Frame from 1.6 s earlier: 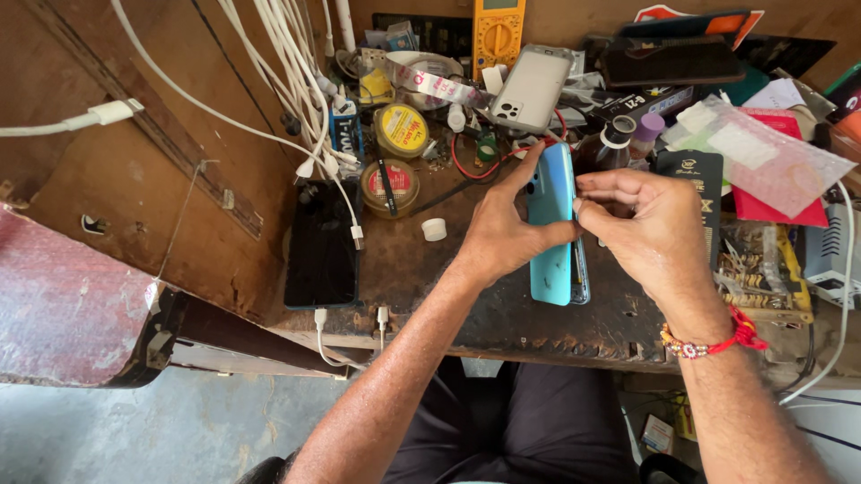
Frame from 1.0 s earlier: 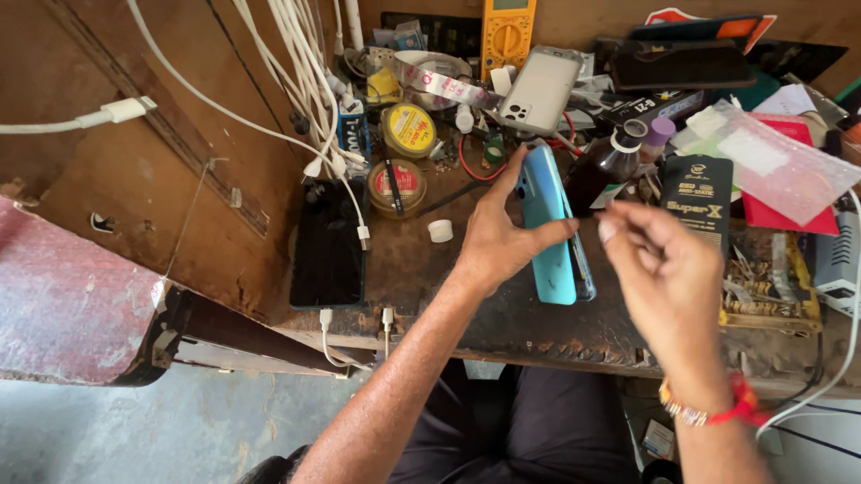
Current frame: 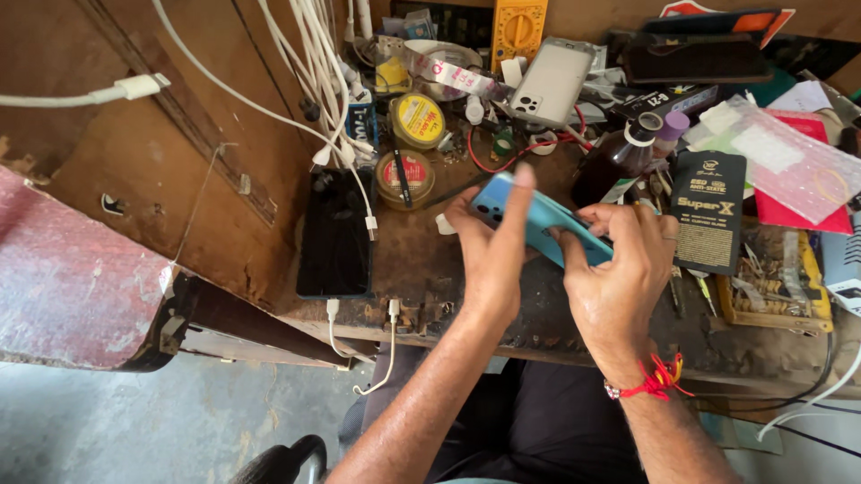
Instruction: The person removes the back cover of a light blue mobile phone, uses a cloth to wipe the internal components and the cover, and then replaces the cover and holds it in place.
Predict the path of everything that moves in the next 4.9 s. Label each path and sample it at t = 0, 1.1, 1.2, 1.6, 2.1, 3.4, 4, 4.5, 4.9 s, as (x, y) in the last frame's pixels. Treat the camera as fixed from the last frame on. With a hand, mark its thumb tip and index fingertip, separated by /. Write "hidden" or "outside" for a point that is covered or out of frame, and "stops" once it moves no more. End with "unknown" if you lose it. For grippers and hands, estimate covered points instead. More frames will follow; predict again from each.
light blue phone: (542, 221) (534, 230) (534, 230) (534, 230) (534, 229) (551, 199) (552, 202) (582, 209) (579, 225)
left hand: (522, 184)/(483, 190) (510, 194)/(499, 205) (508, 191)/(498, 201) (508, 193)/(497, 205) (505, 192)/(495, 203) (526, 158)/(512, 172) (526, 160)/(514, 172) (523, 142)/(539, 152) (529, 144)/(545, 166)
right hand: (563, 231)/(584, 219) (541, 229)/(560, 228) (539, 228)/(557, 227) (538, 229)/(557, 226) (543, 228)/(556, 223) (553, 199)/(567, 196) (558, 202)/(574, 192) (661, 235)/(649, 205) (639, 259)/(623, 239)

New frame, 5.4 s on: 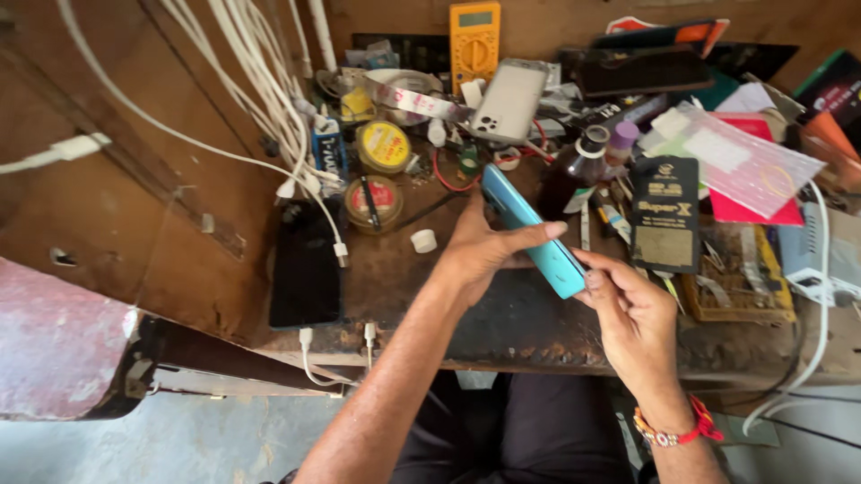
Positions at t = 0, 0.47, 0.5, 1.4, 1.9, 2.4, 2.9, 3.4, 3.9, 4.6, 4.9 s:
black Super X screen protector card: (666, 212) (666, 212) (666, 212) (666, 212) (666, 212) (666, 212) (664, 213) (678, 200) (651, 138) (598, 134) (604, 134)
left hand: (551, 235)/(488, 178) (551, 239)/(478, 176) (551, 239)/(479, 175) (549, 228)/(464, 169) (573, 231)/(469, 170) (577, 234)/(469, 171) (551, 233)/(460, 161) (544, 240)/(467, 167) (542, 243)/(460, 166) (538, 244)/(454, 169) (539, 243)/(455, 172)
right hand: (592, 273)/(578, 253) (591, 276)/(579, 257) (591, 276)/(580, 257) (604, 257)/(589, 240) (570, 214)/(570, 207) (574, 209)/(573, 198) (643, 235)/(720, 222) (662, 217)/(678, 204) (576, 213)/(578, 193) (549, 205)/(552, 194) (544, 205)/(548, 191)

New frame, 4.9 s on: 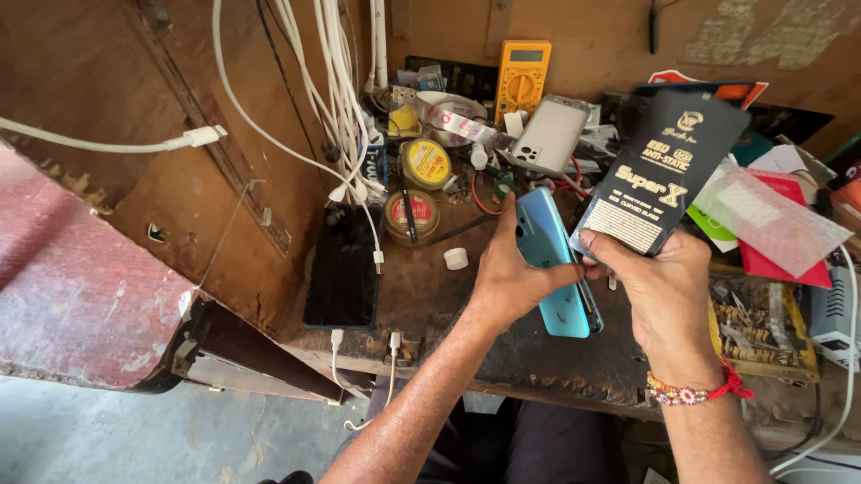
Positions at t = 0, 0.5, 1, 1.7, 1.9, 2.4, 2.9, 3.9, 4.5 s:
black Super X screen protector card: (657, 179) (646, 175) (643, 177) (636, 170) (637, 169) (654, 171) (650, 180) (670, 175) (650, 163)
left hand: (579, 274)/(500, 197) (585, 278)/(500, 196) (581, 277)/(503, 199) (578, 274)/(501, 201) (582, 276)/(507, 200) (582, 278)/(508, 203) (585, 278)/(511, 200) (589, 274)/(522, 193) (583, 276)/(510, 201)

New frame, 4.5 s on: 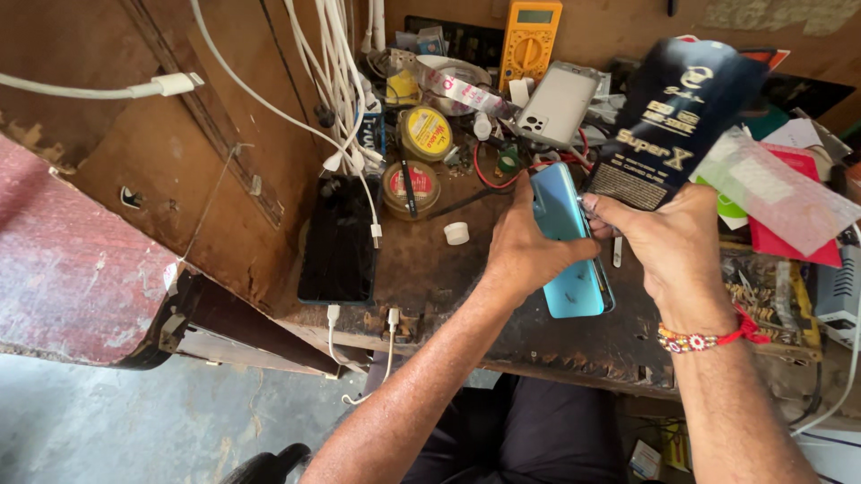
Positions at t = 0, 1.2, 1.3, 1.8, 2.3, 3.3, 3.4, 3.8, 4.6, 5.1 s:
light blue phone: (569, 239) (553, 240) (552, 243) (545, 243) (541, 249) (517, 279) (518, 278) (508, 269) (514, 269) (505, 271)
black Super X screen protector card: (670, 130) (623, 136) (618, 146) (597, 240) stops
dark brown bottle: hidden hidden hidden (641, 180) (640, 185) (752, 218) (761, 221) (683, 239) (652, 257) (611, 254)
left hand: (590, 250)/(516, 172) (577, 247)/(497, 171) (575, 250)/(492, 174) (570, 246)/(495, 183) (568, 253)/(487, 182) (539, 306)/(499, 231) (532, 302)/(512, 261) (518, 283)/(500, 238) (547, 255)/(503, 192) (530, 295)/(482, 230)
right hand: (592, 199)/(603, 182) (590, 196)/(592, 182) (601, 191)/(596, 180) (654, 204)/(665, 192) (600, 217)/(657, 169) (696, 226)/(787, 204) (704, 225)/(794, 211) (637, 262)/(700, 219) (634, 289)/(658, 226) (636, 275)/(616, 225)

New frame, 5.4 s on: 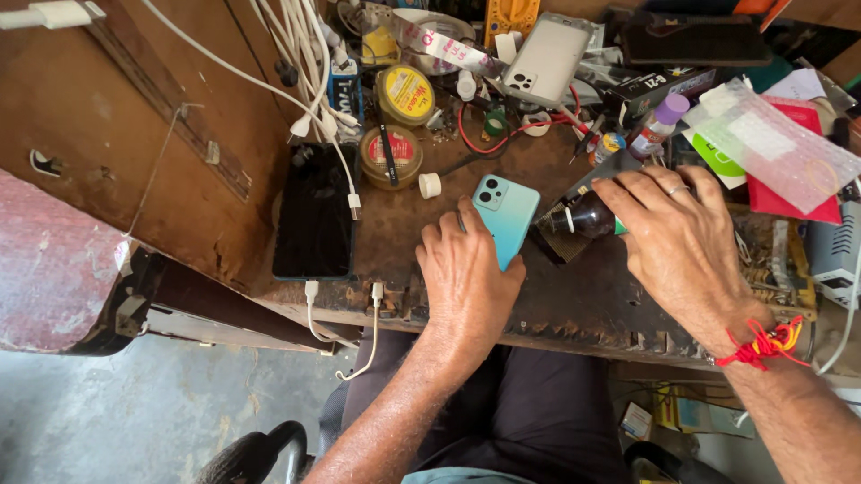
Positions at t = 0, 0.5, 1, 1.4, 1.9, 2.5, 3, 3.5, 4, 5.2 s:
dark brown bottle: (596, 215) (589, 209) (584, 209) (578, 213) (578, 214) (682, 159) (724, 140) (726, 131) (738, 126) (738, 126)
right hand: (632, 230)/(604, 183) (631, 217)/(595, 175) (632, 217)/(591, 176) (624, 223)/(585, 182) (624, 221)/(589, 183) (657, 189)/(693, 137) (686, 159)/(734, 129) (674, 153)/(734, 129) (627, 228)/(625, 244) (586, 225)/(591, 241)

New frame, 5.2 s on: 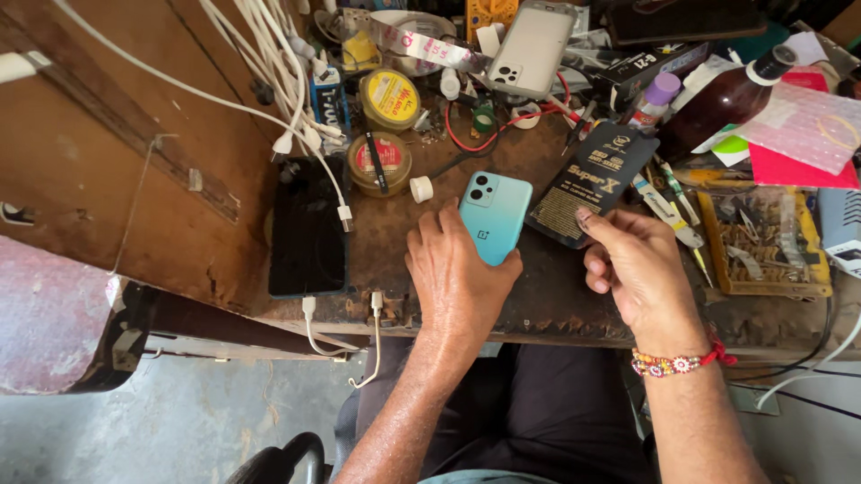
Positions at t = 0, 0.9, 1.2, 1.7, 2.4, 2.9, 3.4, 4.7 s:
black Super X screen protector card: (593, 184) (600, 178) (598, 188) (628, 174) (625, 177) (631, 168) (631, 163) (641, 122)
left hand: (507, 253)/(452, 199) (510, 254)/(448, 200) (511, 255)/(453, 205) (511, 260)/(456, 210) (509, 261)/(453, 208) (510, 267)/(457, 208) (513, 268)/(459, 210) (516, 270)/(463, 202)
right hand: (583, 213)/(590, 229) (581, 207)/(590, 226) (559, 216)/(560, 218) (551, 217)/(554, 211) (543, 219)/(545, 214) (548, 208)/(552, 203) (552, 202)/(555, 196) (569, 182)/(571, 177)

